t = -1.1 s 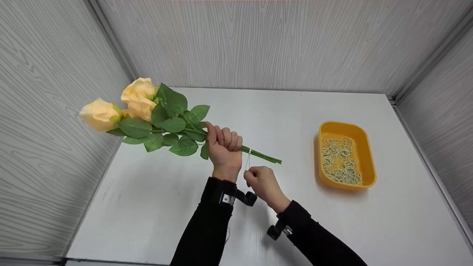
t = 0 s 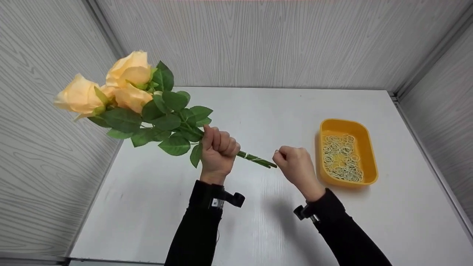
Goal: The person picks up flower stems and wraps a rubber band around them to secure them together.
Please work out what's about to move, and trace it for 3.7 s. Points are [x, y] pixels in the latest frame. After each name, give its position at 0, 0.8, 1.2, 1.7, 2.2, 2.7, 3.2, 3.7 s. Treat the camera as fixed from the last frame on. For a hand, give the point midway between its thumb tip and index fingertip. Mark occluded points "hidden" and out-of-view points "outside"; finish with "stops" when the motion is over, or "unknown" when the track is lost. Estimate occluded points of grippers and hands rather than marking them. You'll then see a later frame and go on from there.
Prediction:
bunch of peach roses: [171, 124] [172, 124] [176, 119] [183, 115] [189, 115] [191, 116] [203, 116] hidden
left hand: [208, 134] [203, 132] [204, 130] [210, 129] [216, 130] [219, 130] [225, 130] unknown
right hand: [280, 155] [284, 161] [286, 159] [282, 152] [271, 146] [261, 147] [262, 144] unknown

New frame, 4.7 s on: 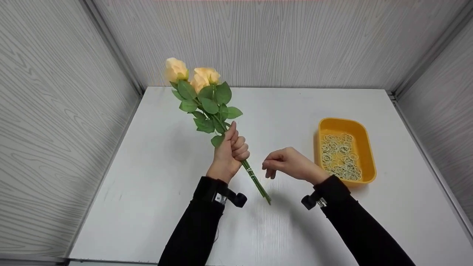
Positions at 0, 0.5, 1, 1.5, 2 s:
bunch of peach roses: [215, 116] [227, 117] [232, 121] [243, 131] hidden
pale rubber band: [251, 172] [245, 175] [246, 178] [242, 180] hidden
left hand: [229, 129] [238, 134] [244, 140] [245, 145] unknown
right hand: [259, 165] [269, 161] [275, 159] [278, 160] unknown

